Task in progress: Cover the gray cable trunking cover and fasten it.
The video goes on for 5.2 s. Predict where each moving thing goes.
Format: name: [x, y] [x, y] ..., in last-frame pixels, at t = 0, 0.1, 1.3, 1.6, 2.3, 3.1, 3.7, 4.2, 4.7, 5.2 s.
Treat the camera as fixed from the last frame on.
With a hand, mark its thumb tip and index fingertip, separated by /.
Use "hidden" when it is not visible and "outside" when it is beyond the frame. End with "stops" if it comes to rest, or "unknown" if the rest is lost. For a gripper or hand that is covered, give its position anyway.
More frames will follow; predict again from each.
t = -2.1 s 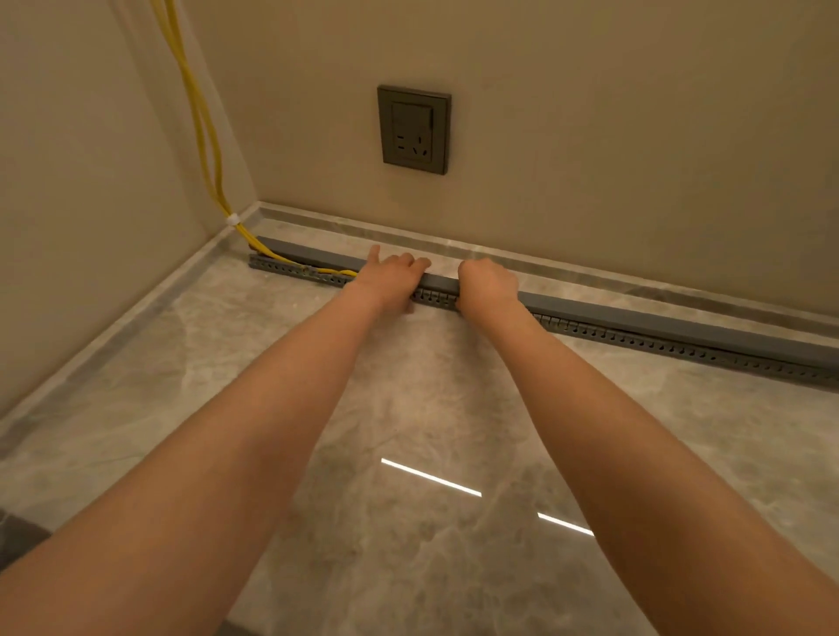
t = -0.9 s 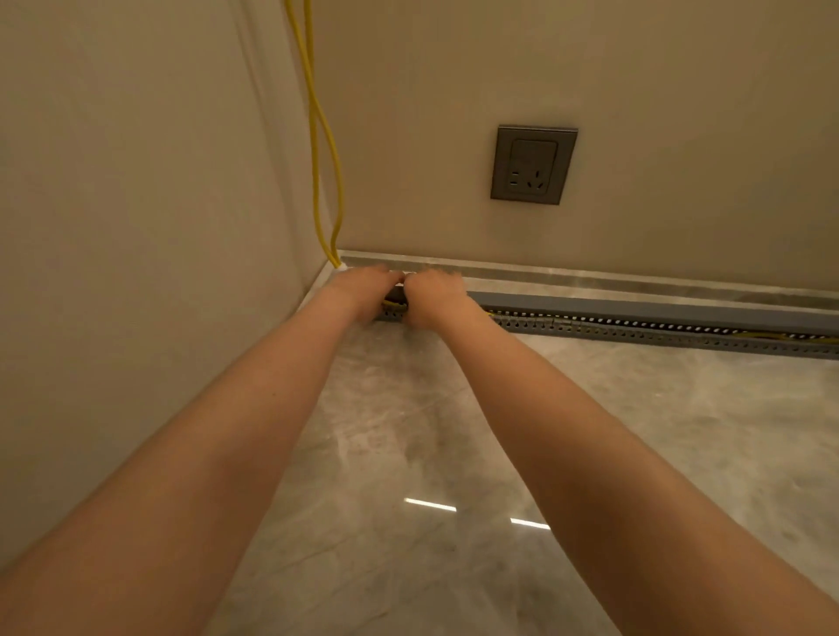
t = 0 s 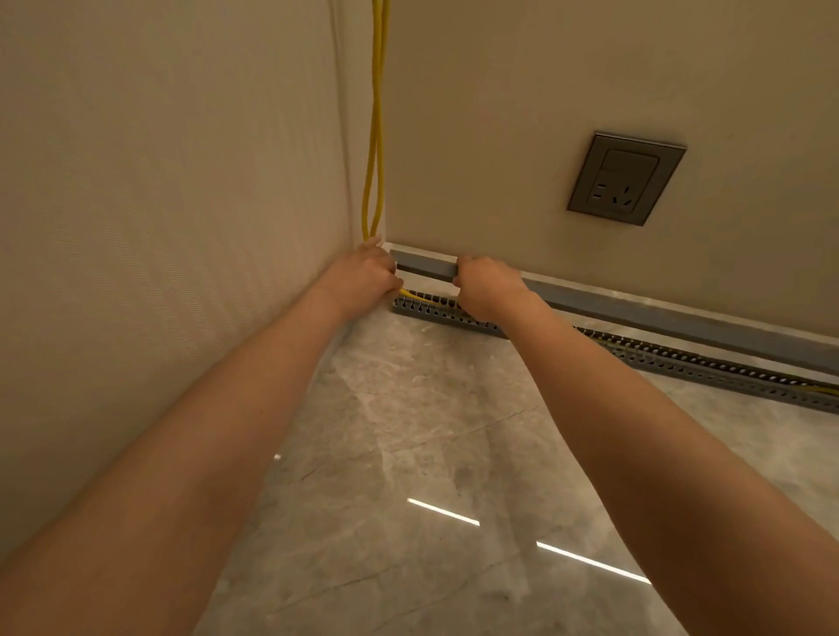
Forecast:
gray trunking cover strip: [616, 311] [616, 312] [625, 338] [620, 337] [618, 338] [620, 339] [632, 340] [621, 340] stops
gray slotted trunking channel: [616, 351] [616, 351] [625, 359] [611, 352] [619, 327] stops
left hand: [394, 284]/[399, 279] [389, 289]/[398, 279] [414, 307]/[407, 292] [423, 291]/[422, 297] [418, 297]/[422, 293] [412, 294]/[423, 295] [409, 295]/[422, 294] [414, 297]/[423, 293] [415, 294]/[425, 288] [415, 294]/[430, 283]
right hand: [468, 283]/[466, 272] [466, 288]/[464, 276] [448, 309]/[463, 307] [450, 314]/[458, 314] [431, 303]/[449, 306] [433, 300]/[452, 303] [431, 299]/[451, 301] [423, 309]/[442, 298] [435, 298]/[457, 296] [429, 302]/[470, 293]

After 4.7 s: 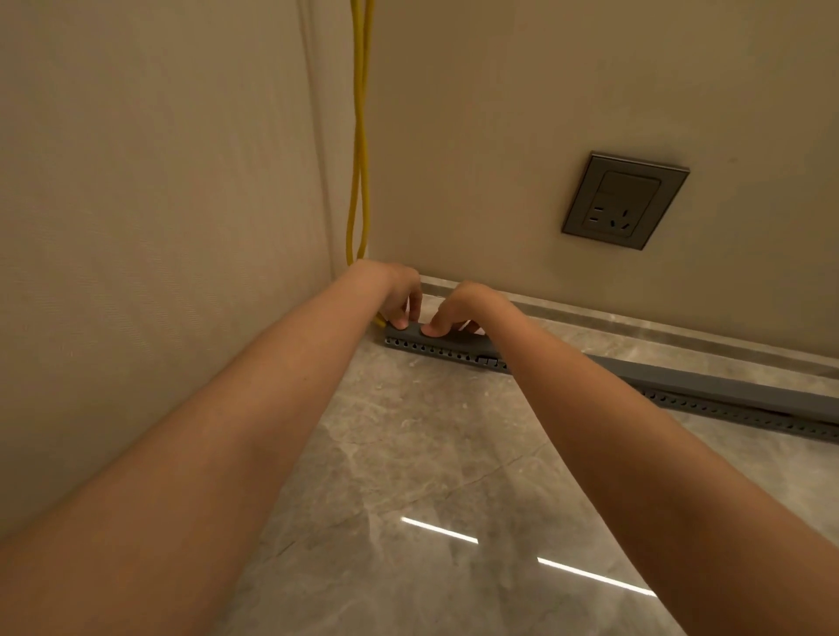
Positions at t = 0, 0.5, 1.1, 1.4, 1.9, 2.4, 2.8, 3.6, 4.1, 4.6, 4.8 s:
gray trunking cover strip: [623, 371] [619, 370] [620, 375] [618, 373] [616, 372] [610, 367] [606, 368] [609, 381] [602, 386] stops
gray slotted trunking channel: [649, 396] [649, 396] [625, 406] [632, 405] [619, 404] [610, 398] [602, 395] [605, 369] [600, 374] stops
left hand: [402, 323]/[412, 315] [402, 324]/[418, 310] [404, 334]/[411, 322] [405, 330]/[409, 321] [390, 354]/[411, 329] [384, 352]/[393, 317] [400, 344]/[405, 318] [395, 346]/[401, 326] [400, 329]/[394, 322] stops
right hand: [423, 329]/[447, 323] [416, 332]/[460, 318] [417, 333]/[432, 332] [417, 332]/[433, 330] [423, 343]/[434, 336] [419, 334]/[421, 318] [413, 339]/[418, 331] [407, 342]/[415, 330] [410, 341]/[425, 322] [426, 323]/[438, 330] [413, 319]/[430, 320]

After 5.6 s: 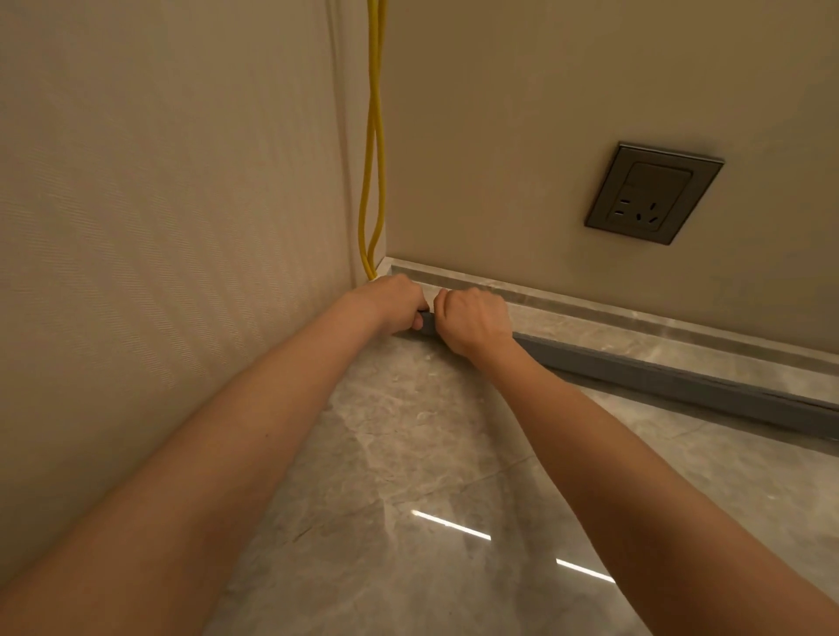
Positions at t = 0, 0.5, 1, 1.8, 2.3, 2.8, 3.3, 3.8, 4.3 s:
gray trunking cover strip: [623, 375] [621, 368] [620, 373] [624, 376] [619, 369] [629, 360] [624, 332] [634, 333] [634, 327]
gray slotted trunking channel: [623, 359] [621, 354] [620, 354] [624, 356] [619, 352] [629, 345] [622, 354] [633, 353] [633, 343]
left hand: [418, 317]/[418, 319] [419, 314]/[415, 319] [423, 315]/[422, 313] [419, 323]/[423, 306] [422, 313]/[421, 315] [409, 303]/[414, 296] [446, 299]/[455, 292] [440, 290]/[446, 287] [440, 287]/[447, 280]
right hand: [445, 291]/[451, 307] [445, 295]/[448, 308] [434, 291]/[452, 298] [430, 317]/[434, 297] [427, 313]/[442, 302] [453, 335]/[457, 288] [470, 304]/[476, 291] [506, 311]/[502, 287] [501, 308]/[494, 280]

